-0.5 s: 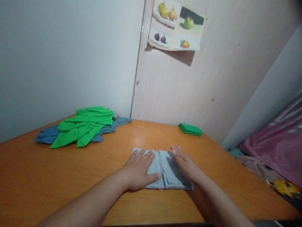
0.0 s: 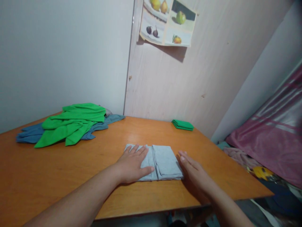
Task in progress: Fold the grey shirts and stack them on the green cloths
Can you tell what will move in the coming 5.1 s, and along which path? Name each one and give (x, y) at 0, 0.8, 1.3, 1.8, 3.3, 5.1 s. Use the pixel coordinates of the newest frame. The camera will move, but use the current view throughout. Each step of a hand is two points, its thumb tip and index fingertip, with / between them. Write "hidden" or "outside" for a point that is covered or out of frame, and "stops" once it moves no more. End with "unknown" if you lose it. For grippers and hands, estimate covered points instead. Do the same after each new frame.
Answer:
light grey shirt: (154, 163) (152, 163) (151, 163) (150, 164) (154, 162) (136, 157)
left hand: (153, 169)/(148, 150) (155, 169)/(148, 150) (154, 170)/(149, 150) (154, 172)/(149, 151) (154, 171)/(148, 150) (134, 137)/(133, 141)
right hand: (181, 158)/(178, 152) (159, 168)/(160, 157) (158, 160)/(158, 154) (151, 157)/(153, 149) (173, 163)/(181, 168) (130, 176)/(126, 175)

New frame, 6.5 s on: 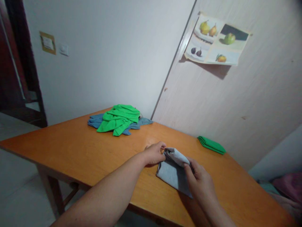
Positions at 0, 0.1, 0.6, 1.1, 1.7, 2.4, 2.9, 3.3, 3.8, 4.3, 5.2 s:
light grey shirt: (175, 169) (175, 168) (176, 169) (176, 169) (186, 171) (177, 171) (177, 171) (178, 172) (177, 172) (179, 173) (182, 172)
right hand: (186, 165)/(182, 160) (187, 164)/(183, 159) (181, 184)/(175, 172) (174, 190)/(172, 175) (172, 190)/(171, 173) (209, 177)/(203, 179) (192, 163)/(189, 158) (192, 167)/(188, 164) (189, 169)/(186, 164) (190, 172)/(186, 166) (191, 176)/(188, 169)

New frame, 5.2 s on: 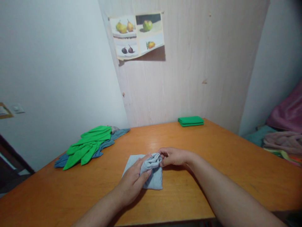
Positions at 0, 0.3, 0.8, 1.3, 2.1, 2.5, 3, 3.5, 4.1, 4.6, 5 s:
light grey shirt: (148, 170) (148, 169) (144, 169) (145, 171) (149, 171) (151, 171) (146, 173) (144, 176) (144, 175) (144, 174) (140, 173)
left hand: (150, 171)/(153, 156) (150, 175)/(153, 157) (148, 186)/(162, 172) (149, 188)/(162, 173) (152, 176)/(153, 158) (152, 178)/(152, 160) (138, 159)/(141, 150) (142, 163)/(145, 156) (142, 166)/(143, 155) (139, 162)/(143, 155) (127, 151)/(135, 151)
right hand: (162, 167)/(159, 161) (158, 166)/(159, 162) (162, 163)/(163, 162) (157, 159)/(162, 162) (156, 160)/(162, 163) (155, 158)/(162, 162) (156, 146)/(160, 153) (140, 164)/(146, 156) (145, 169)/(150, 158) (145, 169)/(149, 157) (137, 187)/(142, 162)

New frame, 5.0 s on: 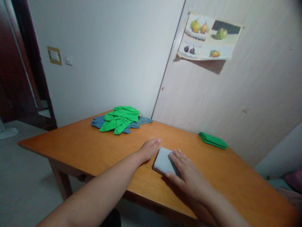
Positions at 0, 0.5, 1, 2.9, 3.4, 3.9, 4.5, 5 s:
left hand: (161, 140)/(163, 143) (160, 145)/(163, 147) (161, 155)/(167, 148) unknown
right hand: (168, 175)/(171, 155) (174, 167)/(172, 155) (175, 162)/(172, 154) (179, 145)/(177, 143) (185, 146)/(187, 152) (182, 146)/(185, 151) (182, 144)/(184, 150) (183, 145)/(184, 147)

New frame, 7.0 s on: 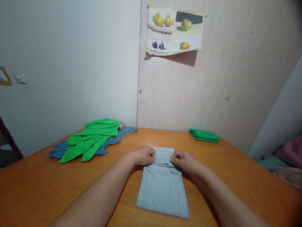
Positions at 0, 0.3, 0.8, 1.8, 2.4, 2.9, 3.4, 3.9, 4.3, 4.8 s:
light grey shirt: (163, 180) (163, 179) (163, 179) (163, 179) (163, 187) (164, 189) (164, 188) (161, 192) stops
left hand: (151, 162)/(153, 163) (149, 160)/(150, 161) (154, 175)/(154, 167) (154, 175)/(146, 165) (145, 172)/(145, 169) (145, 174)/(145, 174) (144, 174)/(146, 172) (146, 195)/(148, 177) (142, 199)/(144, 196) (141, 216)/(140, 209)
right hand: (172, 161)/(174, 163) (177, 150)/(178, 154) (170, 155)/(166, 151) (174, 154)/(172, 153) (184, 207)/(176, 199) (187, 216)/(180, 206) (185, 223)/(177, 212) (184, 220)/(175, 204) (185, 217)/(174, 204) (188, 226)/(175, 205)

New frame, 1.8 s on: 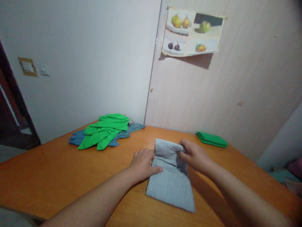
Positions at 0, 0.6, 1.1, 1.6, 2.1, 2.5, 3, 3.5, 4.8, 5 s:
light grey shirt: (170, 174) (170, 182) (171, 183) (171, 182) (169, 185) (169, 183) (170, 185) (174, 186) (171, 181) (172, 185)
left hand: (161, 170)/(154, 160) (153, 167)/(152, 164) (152, 168)/(153, 169) (152, 168)/(153, 166) (156, 185)/(158, 170) (152, 188)/(154, 186) (151, 202)/(150, 196) (193, 207)/(189, 181) (181, 221)/(187, 187) (180, 197)/(180, 176)
right hand: (182, 153)/(180, 151) (191, 201)/(183, 193) (193, 210)/(186, 200) (190, 216)/(183, 205) (189, 212)/(182, 198) (191, 211)/(181, 197) (194, 218)/(182, 198) (206, 203)/(199, 191) (202, 207)/(199, 211) (207, 193)/(200, 196)

